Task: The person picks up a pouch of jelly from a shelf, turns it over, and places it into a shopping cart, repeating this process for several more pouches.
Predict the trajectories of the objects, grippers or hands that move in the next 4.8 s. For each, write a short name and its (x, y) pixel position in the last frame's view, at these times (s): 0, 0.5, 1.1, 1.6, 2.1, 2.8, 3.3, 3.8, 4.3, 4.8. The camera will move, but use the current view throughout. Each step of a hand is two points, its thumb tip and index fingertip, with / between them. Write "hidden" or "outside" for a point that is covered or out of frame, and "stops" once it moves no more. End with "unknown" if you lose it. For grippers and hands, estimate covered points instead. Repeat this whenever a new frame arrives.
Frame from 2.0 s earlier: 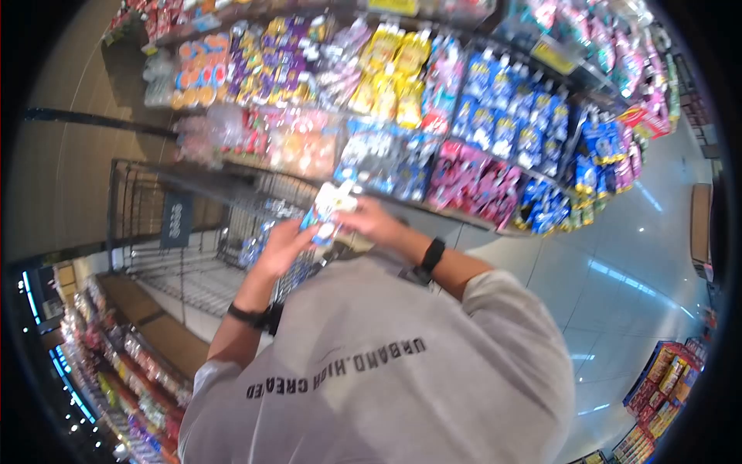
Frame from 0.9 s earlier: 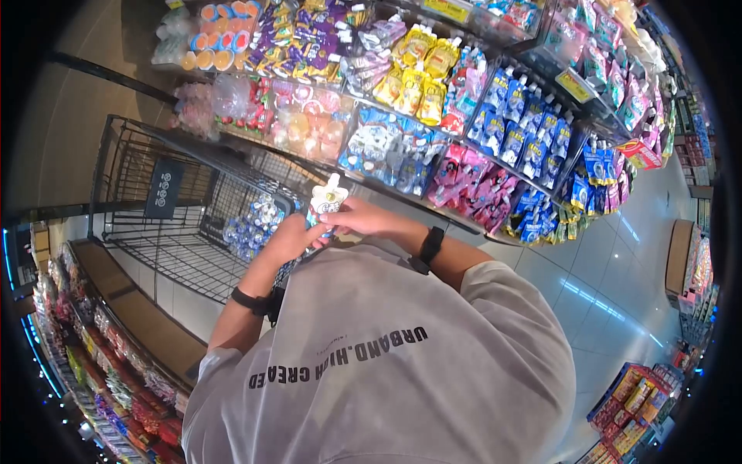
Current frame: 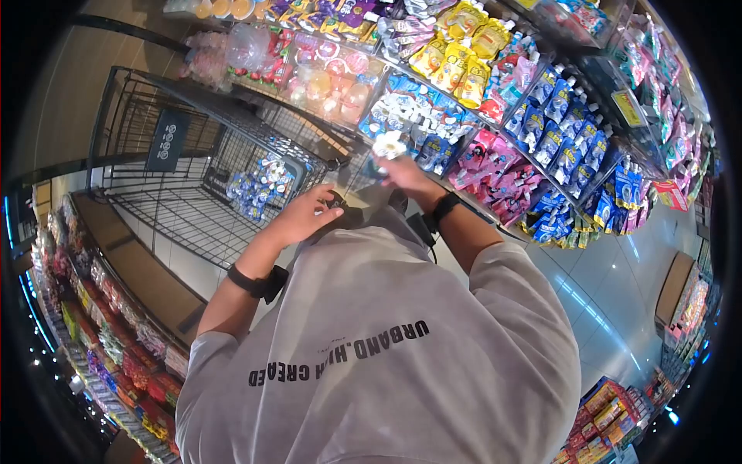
white and light-blue jelly pouch: (388, 152) (411, 127) hidden hidden hidden hidden hidden hidden hidden hidden
left hand: (338, 213)/(331, 187) (313, 220)/(305, 201) (296, 220)/(291, 208) (246, 209)/(248, 206) (249, 195)/(256, 192) (246, 193)/(249, 194) (267, 171)/(270, 174) (285, 168)/(283, 165) stops
right hand: (375, 156)/(376, 164) (398, 131)/(408, 142) (388, 148)/(413, 123) (387, 146)/(414, 117) (268, 148)/(281, 133) (265, 150)/(277, 148) (270, 148)/(279, 149) stops

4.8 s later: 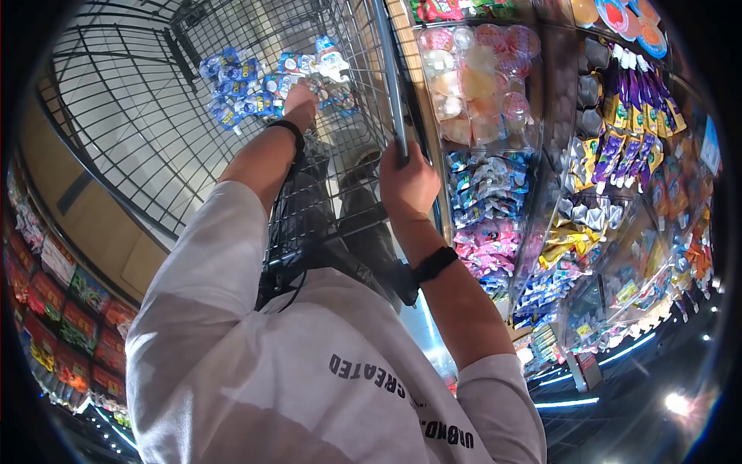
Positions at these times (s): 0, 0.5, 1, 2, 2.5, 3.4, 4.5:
white and light-blue jelly pouch: (286, 85) (284, 82) (265, 94) (421, 311) (480, 311) (469, 293) (486, 171)
left hand: (317, 94)/(306, 83) (308, 93)/(299, 83) (269, 84)/(259, 85) (440, 332)/(429, 315) (491, 323)/(492, 315) (494, 299)/(481, 288) (433, 311)/(417, 285)
right hand: (393, 145)/(398, 147) (393, 146)/(399, 148) (395, 148)/(402, 155) (428, 348)/(434, 304) (469, 334)/(460, 314) (470, 304)/(465, 294) (476, 170)/(471, 171)

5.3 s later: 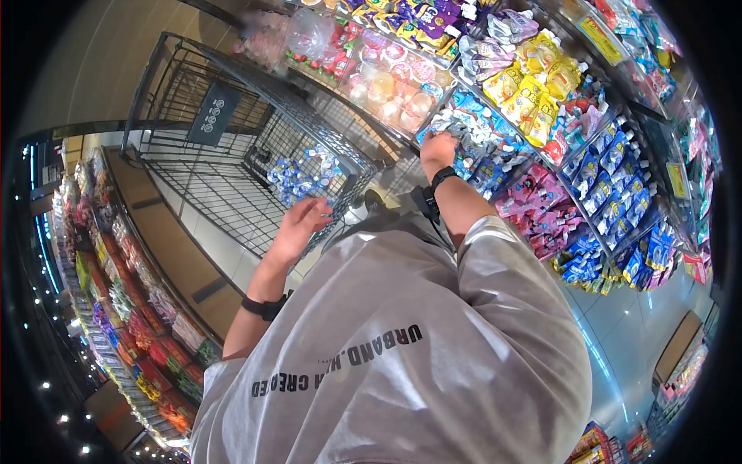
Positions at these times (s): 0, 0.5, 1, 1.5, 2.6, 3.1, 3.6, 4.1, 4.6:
white and light-blue jelly pouch: hidden hidden hidden hidden hidden hidden (323, 169) (280, 156) (298, 172)
left hand: (318, 205)/(326, 203) (306, 206)/(314, 204) (267, 192)/(275, 189) (301, 164)/(307, 165) (341, 158)/(341, 162) (337, 155)/(340, 159) (327, 159)/(327, 161) (284, 156)/(289, 154) (306, 189)/(305, 175)
right hand: (430, 131)/(439, 139) (432, 124)/(445, 132) (420, 132)/(425, 122) (311, 139)/(327, 138) (319, 140)/(328, 137) (316, 139)/(325, 137) (313, 139)/(323, 138) (314, 142)/(324, 140) (327, 190)/(338, 190)

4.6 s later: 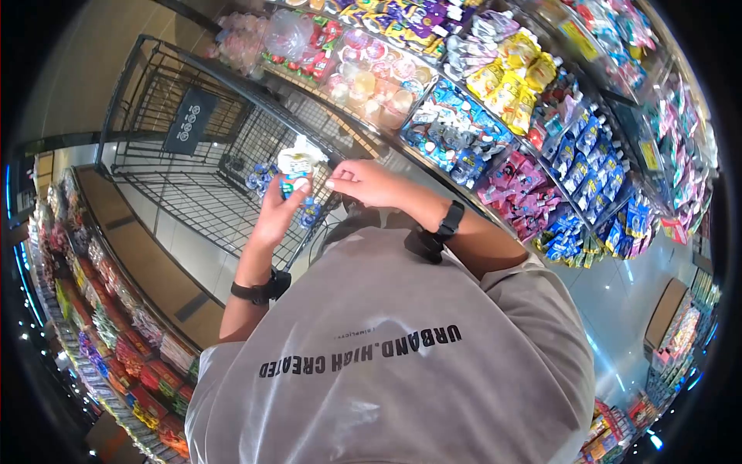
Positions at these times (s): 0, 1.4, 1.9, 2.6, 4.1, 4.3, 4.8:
white and light-blue jelly pouch: (297, 169) (419, 174) (429, 176) (439, 168) (446, 140) hidden hidden
left hand: (307, 186)/(303, 173) (417, 199)/(409, 177) (425, 206)/(415, 208) (437, 199)/(432, 199) (322, 204)/(317, 202) (305, 201)/(305, 201) (267, 184)/(273, 186)
right hand: (329, 186)/(338, 185) (421, 186)/(409, 181) (435, 192)/(426, 198) (439, 213)/(433, 213) (440, 139)/(446, 149) (440, 136)/(446, 140) (327, 129)/(339, 124)

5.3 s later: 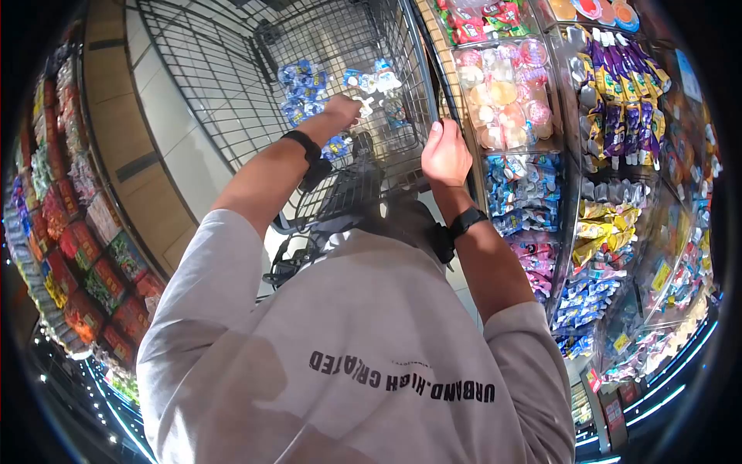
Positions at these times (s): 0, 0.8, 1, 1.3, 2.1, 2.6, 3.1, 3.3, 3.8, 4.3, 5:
white and light-blue jelly pouch: hidden hidden (396, 121) (395, 120) (384, 120) (370, 109) (511, 238) (517, 257) (522, 284) (529, 275) (544, 197)
left hand: (361, 102)/(360, 108) (397, 111)/(394, 114) (398, 114)/(391, 119) (404, 115)/(393, 121) (391, 129)/(391, 130) (380, 121)/(371, 116) (507, 278)/(505, 246) (501, 283)/(511, 251) (524, 285)/(532, 266) (515, 278)/(514, 260) (461, 242)/(449, 218)
right hand: (436, 124)/(442, 124) (436, 126)/(439, 127) (436, 125)/(440, 125) (436, 124)/(440, 126) (436, 125)/(444, 131) (445, 135)/(447, 138) (499, 260)/(482, 248) (509, 285)/(492, 270) (515, 297)/(518, 287) (539, 290)/(538, 269) (551, 190)/(550, 191)

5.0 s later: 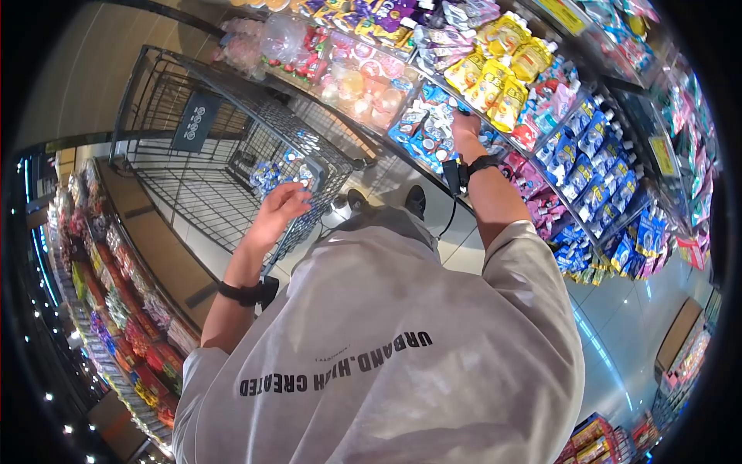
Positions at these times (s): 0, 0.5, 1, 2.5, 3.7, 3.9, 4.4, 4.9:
white and light-blue jelly pouch: hidden hidden (304, 176) (304, 176) (268, 178) (247, 179) (303, 218) (353, 214)
left hand: (302, 194)/(304, 187) (268, 202)/(275, 198) (247, 195)/(256, 197) (303, 183)/(303, 190) (265, 176)/(268, 174) (240, 184)/(245, 176) (289, 202)/(292, 203) (351, 202)/(339, 196)
right hand: (453, 105)/(462, 108) (453, 106)/(462, 122) (377, 120)/(384, 128) (294, 151)/(292, 137) (283, 155)/(293, 145) (286, 157)/(297, 143) (313, 222)/(318, 214) (369, 226)/(370, 227)

